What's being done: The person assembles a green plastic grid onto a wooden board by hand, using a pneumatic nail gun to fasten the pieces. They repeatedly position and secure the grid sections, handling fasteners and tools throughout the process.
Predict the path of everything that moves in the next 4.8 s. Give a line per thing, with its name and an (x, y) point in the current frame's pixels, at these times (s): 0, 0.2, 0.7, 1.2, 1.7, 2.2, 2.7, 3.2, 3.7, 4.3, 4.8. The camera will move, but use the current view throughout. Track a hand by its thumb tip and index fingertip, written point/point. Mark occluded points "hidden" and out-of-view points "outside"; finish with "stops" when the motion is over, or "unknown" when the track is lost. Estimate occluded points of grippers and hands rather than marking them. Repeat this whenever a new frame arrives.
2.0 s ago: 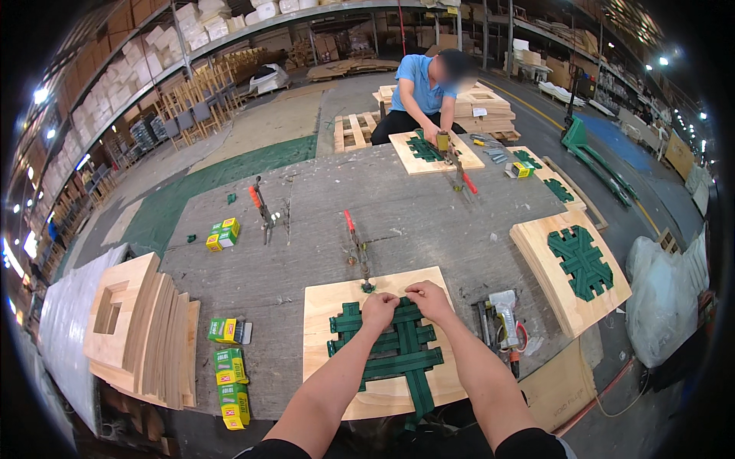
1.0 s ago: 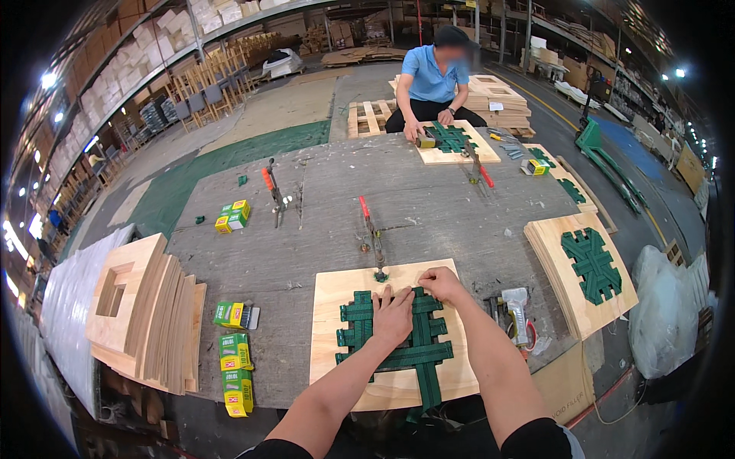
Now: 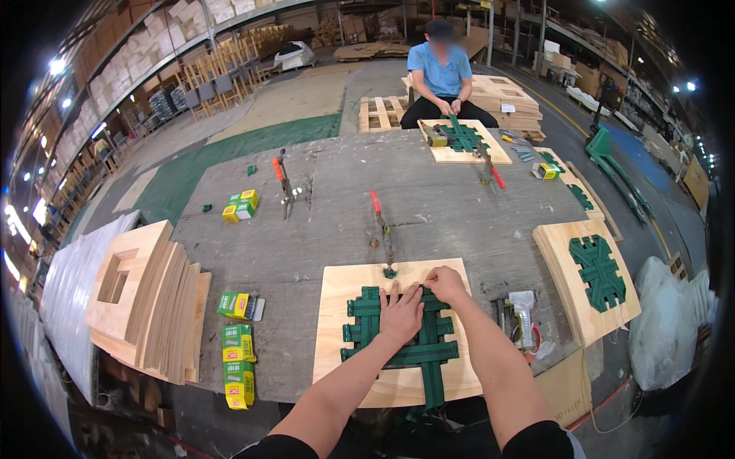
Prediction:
pneumatic staple gun: (519, 319) (519, 319) (519, 319) (521, 320) (469, 308) (443, 302) (437, 301) (435, 301) (440, 299) (487, 303) (510, 310)
right hand: (424, 284)/(427, 280) (426, 279)/(429, 277) (532, 305)/(541, 307) (520, 311)/(529, 307) (461, 283)/(465, 283) (431, 283)/(435, 284) (425, 285)/(429, 286) (422, 286)/(426, 287) (425, 288)/(431, 286) (485, 278)/(483, 284) (516, 312)/(522, 307)

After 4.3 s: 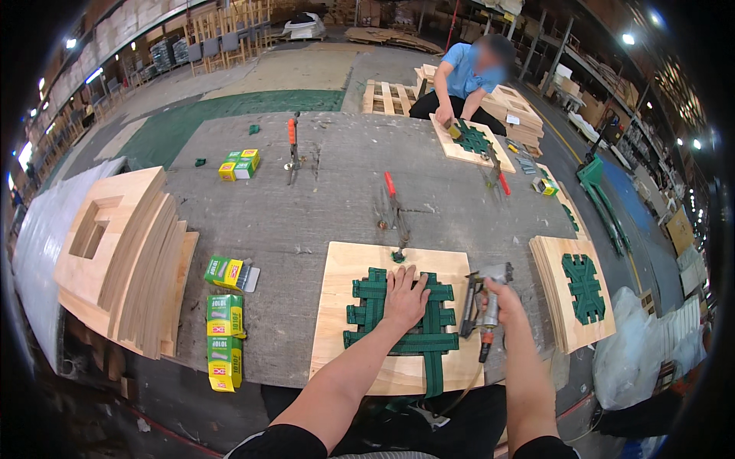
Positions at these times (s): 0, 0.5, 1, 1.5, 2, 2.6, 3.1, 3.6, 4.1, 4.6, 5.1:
green webbing strap: (433, 360) (433, 360) hidden hidden hidden (424, 375) (427, 363) (432, 368) (430, 376) (431, 385) (431, 388)
pneumatic staple gun: (486, 301) (502, 310) stops
left hand: (428, 290)/(426, 272) (423, 291)/(420, 276) (433, 285)/(431, 262) (448, 385)/(444, 381) (420, 383)/(416, 385) (419, 408)/(415, 418) (415, 412)/(403, 413) (414, 387)/(437, 357) (418, 384)/(443, 364) (416, 386)/(442, 367) (412, 387)/(442, 371)
right hand: (486, 276)/(482, 282) (510, 313)/(513, 309) (509, 392)/(511, 390) (505, 391)/(507, 394) (508, 391)/(508, 393) (439, 364)/(421, 374) (426, 352)/(412, 362) (427, 375)/(416, 386) (427, 382)/(418, 394) (428, 396)/(417, 409) (427, 404)/(418, 415)

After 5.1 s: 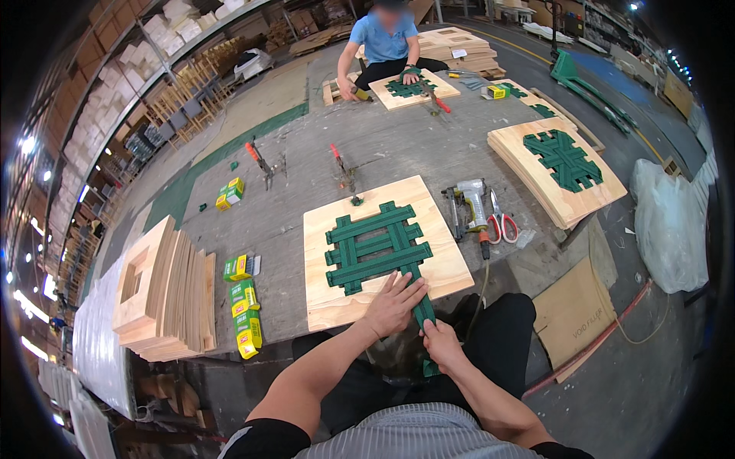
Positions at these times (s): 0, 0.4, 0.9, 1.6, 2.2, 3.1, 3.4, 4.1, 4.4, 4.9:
green webbing strap: (421, 303) (423, 304) (423, 306) (422, 289) (423, 287) (427, 285) (429, 283) (441, 288) (441, 288) (431, 280)
pneumatic staple gun: (469, 208) (469, 208) (469, 208) (469, 208) (469, 208) (481, 209) (473, 251) (451, 293) (448, 296) (439, 298)
left hand: (409, 310)/(428, 284) (408, 312)/(429, 286) (409, 311)/(430, 288) (418, 345)/(417, 328) (434, 309)/(436, 307) (438, 304)/(435, 289) (440, 307)/(433, 284) (442, 309)/(436, 291) (446, 309)/(443, 300) (437, 304)/(433, 300)
right hand: (426, 321)/(422, 335) (428, 321)/(424, 336) (429, 326)/(426, 340) (427, 316)/(427, 329) (428, 321)/(424, 325) (469, 203)/(476, 198) (455, 232)/(465, 233) (431, 294)/(434, 292) (427, 296)/(431, 293) (418, 297)/(422, 290)

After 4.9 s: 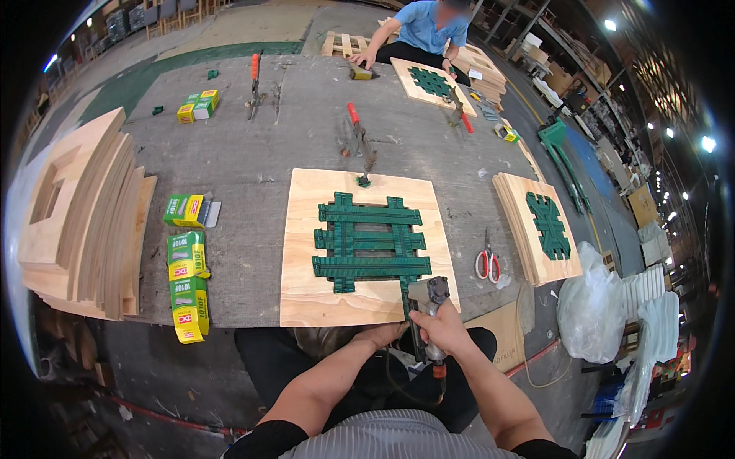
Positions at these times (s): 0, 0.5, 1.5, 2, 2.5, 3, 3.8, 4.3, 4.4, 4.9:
pneumatic staple gun: (428, 318) (466, 333) (464, 342) (509, 371) (489, 362) (482, 360) stops
open green and yellow staple box: (187, 210) (187, 210) (187, 210) (200, 211) (197, 210) (191, 211) (202, 184) (211, 179) (216, 175) (230, 173)
bunch of silver staple strips: hidden hidden hidden hidden hidden (211, 211) (207, 180) (160, 156) (171, 179) (223, 235)
left hand: (412, 319)/(405, 311) (416, 318)/(407, 305) (446, 361)/(458, 347) (197, 225)/(197, 193) (190, 218)/(200, 192) (190, 218)/(203, 179) (213, 198)/(201, 167) (163, 155)/(156, 145) (174, 165)/(169, 154) (216, 184)/(204, 170)
right hand: (413, 314)/(416, 307) (466, 320)/(462, 315) (503, 319)/(469, 324) (547, 377)/(534, 363) (525, 352)/(503, 337) (517, 346)/(498, 333) (520, 349)/(501, 337) stops

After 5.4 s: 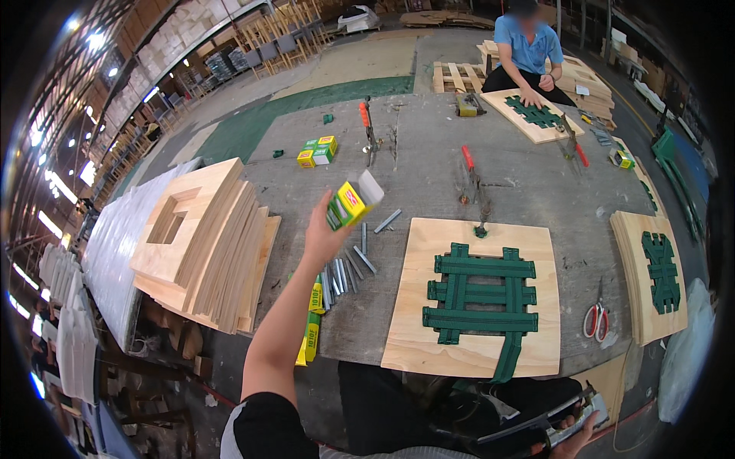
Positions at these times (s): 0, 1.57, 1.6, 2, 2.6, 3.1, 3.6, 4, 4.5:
pneumatic staple gun: (567, 421) (536, 311) stops
open green and yellow staple box: (349, 203) (504, 418) (503, 416) (497, 423) (460, 429) (473, 389) (440, 407) (439, 405) (397, 408)
left hand: (350, 227)/(330, 190) (471, 415)/(470, 391) (469, 413)/(470, 391) (461, 412)/(467, 383) (447, 419)/(453, 400) (407, 397)/(401, 392) (417, 388)/(422, 371) (424, 401)/(434, 395) (402, 396)/(412, 385)
right hand: (600, 407)/(584, 399) (511, 379)/(510, 365) (510, 380)/(510, 367) (510, 388)/(518, 366) (475, 397)/(495, 365) (486, 382)/(490, 374) (480, 395)/(503, 352) (444, 384)/(445, 368) (416, 389)/(414, 375)

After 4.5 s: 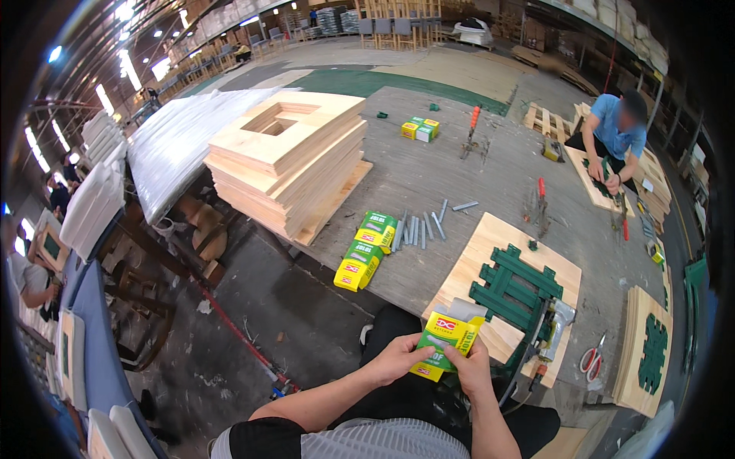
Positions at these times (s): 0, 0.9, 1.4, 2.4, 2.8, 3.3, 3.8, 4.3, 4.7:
open green and yellow staple box: (446, 342) (306, 298) (346, 256) hidden hidden hidden hidden hidden hidden
flattened green and yellow staple box: (357, 265) (357, 265) (364, 264) (352, 250) stops
flattened green and yellow staple box: (377, 231) (377, 231) (379, 213) (371, 222) stops
silver staple strip: (465, 207) (465, 207) (465, 207) (463, 210) (461, 209) (412, 214) (413, 210) (541, 304) hidden
silver staple strip: (442, 211) (442, 211) (442, 211) (442, 211) (442, 211) (442, 211) (442, 211) (413, 202) (394, 196)
left hand: (433, 349)/(441, 344) (298, 303)/(298, 291) (337, 255)/(337, 243) (400, 279)/(395, 262) (409, 258)/(405, 241) (404, 260)/(403, 244) (402, 254)/(401, 244) (392, 201)/(386, 196) (399, 191)/(398, 183)
right hand: (448, 346)/(450, 333) (384, 255)/(351, 244) (394, 246)/(361, 238) (474, 219)/(467, 208) (466, 215)/(464, 211) (417, 217)/(421, 214) (412, 216)/(417, 216) (539, 315)/(540, 312) (559, 360)/(557, 361)

